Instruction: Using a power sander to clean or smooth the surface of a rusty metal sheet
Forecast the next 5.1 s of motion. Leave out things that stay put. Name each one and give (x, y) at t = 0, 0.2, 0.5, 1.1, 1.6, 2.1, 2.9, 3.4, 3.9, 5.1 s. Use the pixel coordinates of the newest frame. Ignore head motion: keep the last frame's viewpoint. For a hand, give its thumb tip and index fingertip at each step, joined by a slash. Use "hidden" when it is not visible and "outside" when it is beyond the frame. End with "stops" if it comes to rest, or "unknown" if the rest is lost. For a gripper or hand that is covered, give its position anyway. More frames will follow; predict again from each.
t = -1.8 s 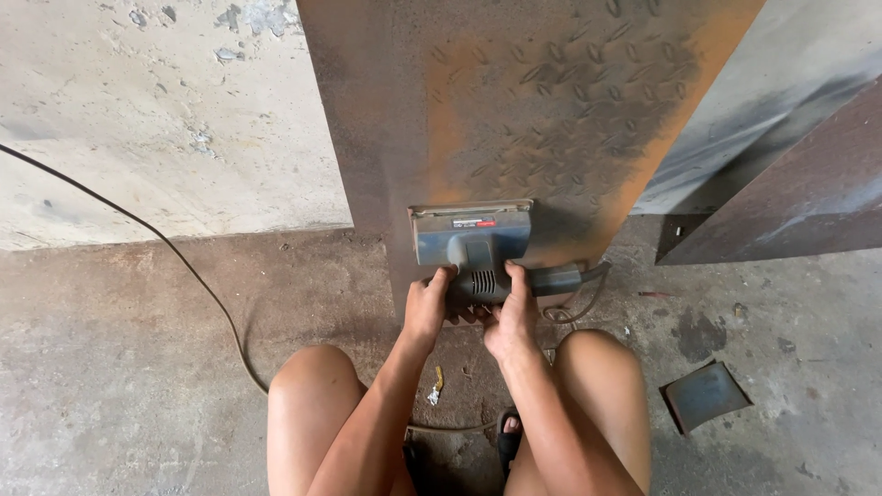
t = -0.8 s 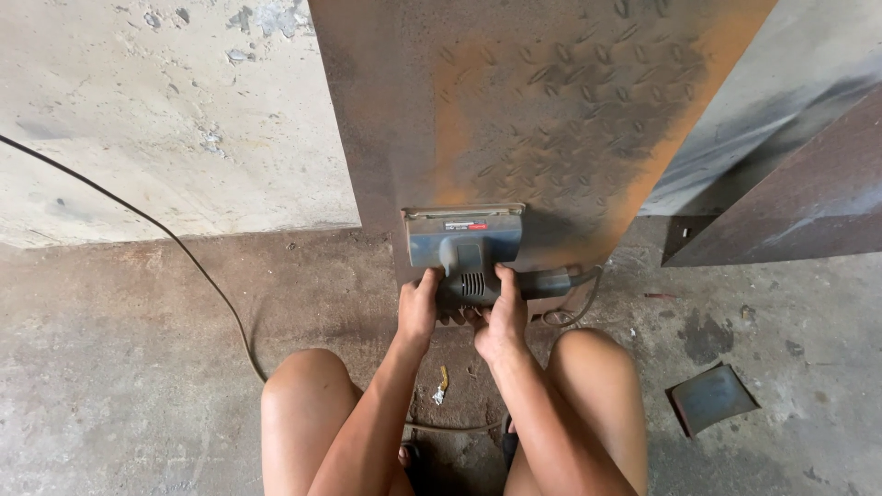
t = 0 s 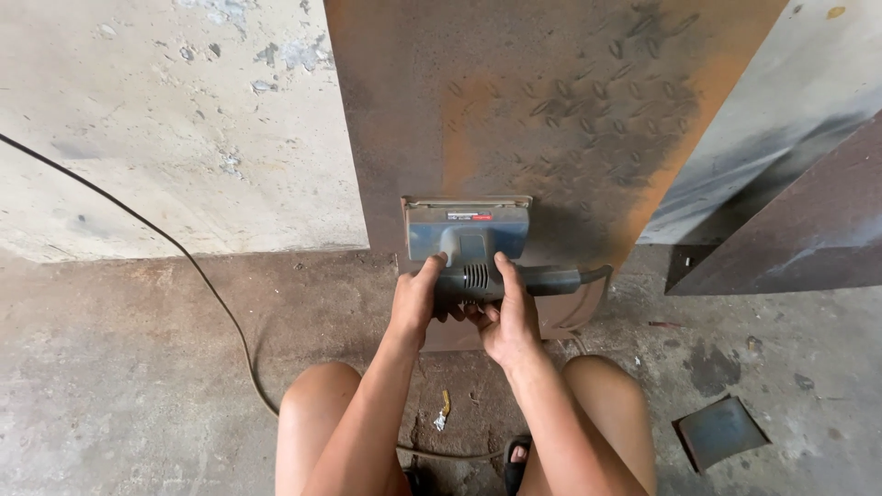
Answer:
blue corded power sander: (473, 252) (469, 244) (470, 232) (482, 215) (490, 189) (504, 141) (541, 70) (494, 259) (452, 334) (408, 398)
left hand: (449, 255)/(456, 290) (443, 244)/(444, 273) (439, 233)/(428, 256) (456, 210)/(440, 234) (458, 184)/(441, 205) (472, 131)/(448, 159) (504, 51)/(472, 89) (471, 277)/(475, 294) (437, 345)/(436, 336) (429, 426)/(405, 411)
right hand: (492, 246)/(489, 267) (488, 242)/(485, 262) (490, 228)/(486, 247) (510, 207)/(505, 233) (523, 175)/(513, 199) (547, 111)/(532, 142) (592, 25)/(574, 65) (534, 266)/(530, 281) (471, 352)/(483, 343) (463, 442)/(452, 404)

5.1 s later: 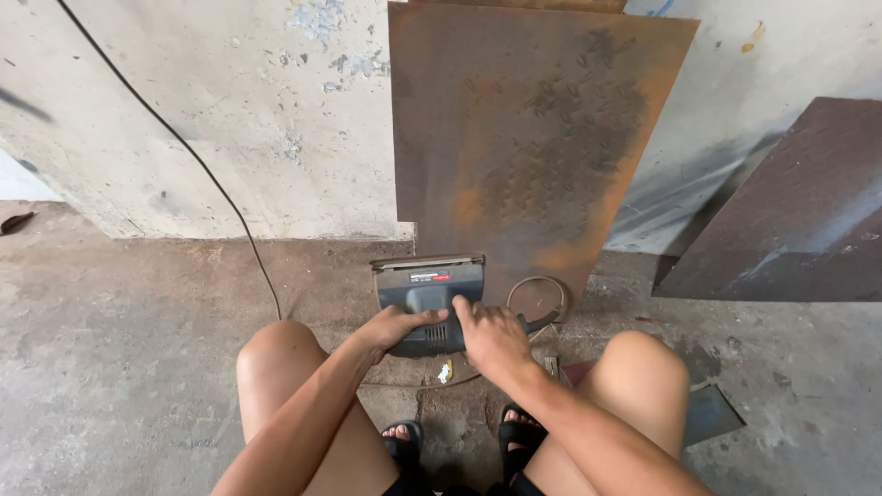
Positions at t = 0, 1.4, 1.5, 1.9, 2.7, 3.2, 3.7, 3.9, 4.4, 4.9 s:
blue corded power sander: (430, 303) (442, 227) (441, 226) (442, 231) (444, 226) (445, 226) (444, 229) (446, 232) (443, 229) (438, 227)
left hand: (447, 310)/(426, 320) (418, 213)/(422, 244) (412, 205)/(418, 240) (419, 218)/(412, 246) (421, 231)/(416, 245) (418, 230)/(418, 244) (411, 230)/(418, 245) (412, 230)/(415, 250) (403, 228)/(418, 242) (396, 229)/(413, 238)
right hand: (472, 346)/(464, 312) (475, 269)/(479, 251) (472, 266)/(476, 250) (473, 269)/(476, 253) (474, 261)/(470, 240) (475, 262)/(469, 241) (471, 266)/(469, 244) (473, 270)/(473, 247) (472, 263)/(468, 241) (468, 262)/(465, 238)

